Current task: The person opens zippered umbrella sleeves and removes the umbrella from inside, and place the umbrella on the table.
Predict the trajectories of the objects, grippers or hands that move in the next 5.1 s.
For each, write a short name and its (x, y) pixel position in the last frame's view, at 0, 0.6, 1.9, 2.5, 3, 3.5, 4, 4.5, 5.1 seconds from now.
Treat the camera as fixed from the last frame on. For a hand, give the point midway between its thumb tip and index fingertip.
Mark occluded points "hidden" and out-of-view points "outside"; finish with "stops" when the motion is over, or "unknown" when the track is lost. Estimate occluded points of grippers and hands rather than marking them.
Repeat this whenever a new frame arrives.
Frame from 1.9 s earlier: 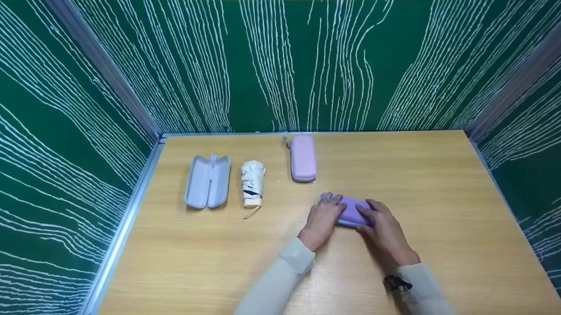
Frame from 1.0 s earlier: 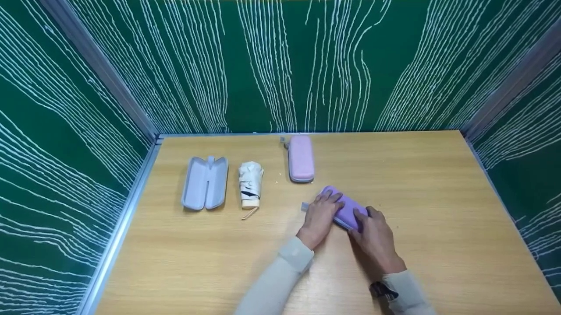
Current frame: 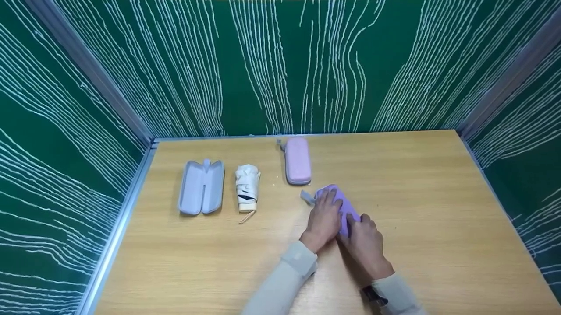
purple zippered umbrella case: (338, 211) (338, 212) (338, 212) (335, 212) (334, 209) (331, 210) (330, 212) (327, 213) (324, 212)
left hand: (352, 205) (350, 205) (359, 218) (356, 216) (348, 211) (346, 212) (333, 206) (325, 205) (321, 205)
right hand: (355, 221) (349, 223) (365, 226) (364, 228) (361, 222) (361, 222) (364, 222) (359, 217) (345, 214)

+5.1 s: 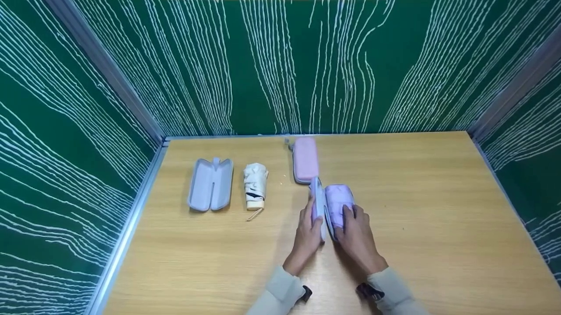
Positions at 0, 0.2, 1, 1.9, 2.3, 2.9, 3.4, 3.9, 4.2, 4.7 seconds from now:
purple zippered umbrella case: (330, 212) (331, 212) (331, 212) (334, 212) (340, 210) (347, 207) (350, 206) (352, 206) (353, 206) (359, 204)
purple folded umbrella: (340, 211) (341, 211) (343, 211) (349, 204) (360, 198) (389, 197) (395, 201) (396, 201) (395, 201) (399, 198)
left hand: (328, 205) (327, 205) (330, 205) (332, 204) (336, 203) (342, 200) (344, 199) (347, 199) (350, 198) (355, 195)
right hand: (352, 214) (351, 214) (352, 211) (365, 208) (376, 204) (403, 201) (406, 204) (403, 206) (405, 205) (406, 202)

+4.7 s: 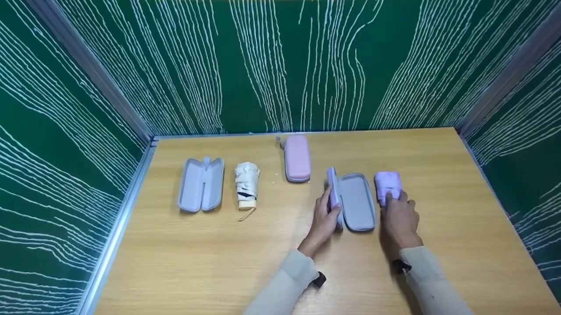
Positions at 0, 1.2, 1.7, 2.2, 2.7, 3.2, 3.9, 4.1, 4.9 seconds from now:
purple zippered umbrella case: (351, 201) (359, 192) (362, 187) (365, 183) (368, 181) stops
purple folded umbrella: (390, 194) (400, 184) (403, 182) (408, 180) stops
left hand: (347, 192) (356, 182) (360, 178) (362, 175) (363, 175) (364, 175) (357, 176) (350, 177) (325, 178)
right hand: (397, 198) (407, 189) (412, 185) (417, 183) (419, 180) stops

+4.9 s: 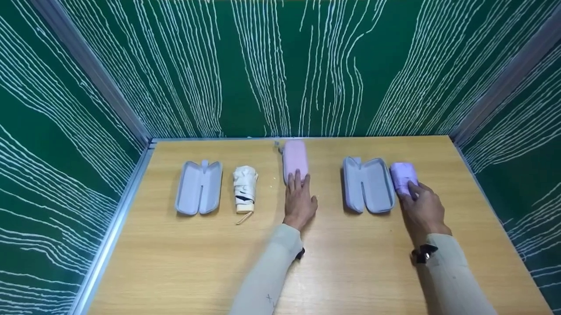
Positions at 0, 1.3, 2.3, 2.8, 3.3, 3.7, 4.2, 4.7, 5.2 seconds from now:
pink zippered umbrella case: (295, 163) (294, 168) (294, 170) (293, 172) (293, 173) stops
left hand: (323, 183) (311, 184) (308, 185) (307, 185) (304, 186) stops
right hand: (419, 185) (360, 177) (345, 177) (341, 177) (339, 175) (336, 173) stops

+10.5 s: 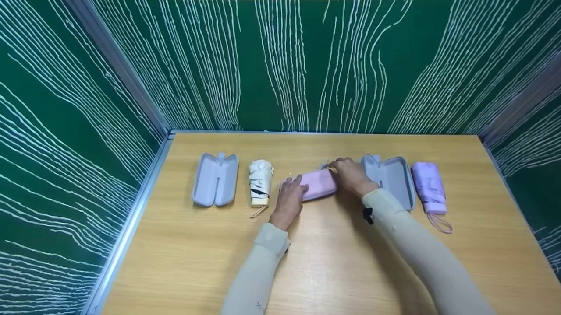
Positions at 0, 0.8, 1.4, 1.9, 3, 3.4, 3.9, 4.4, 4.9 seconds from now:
right hand: (344, 167) (340, 171) (337, 171) (335, 171) (337, 173) (338, 172) (344, 172) (350, 175) (354, 178)

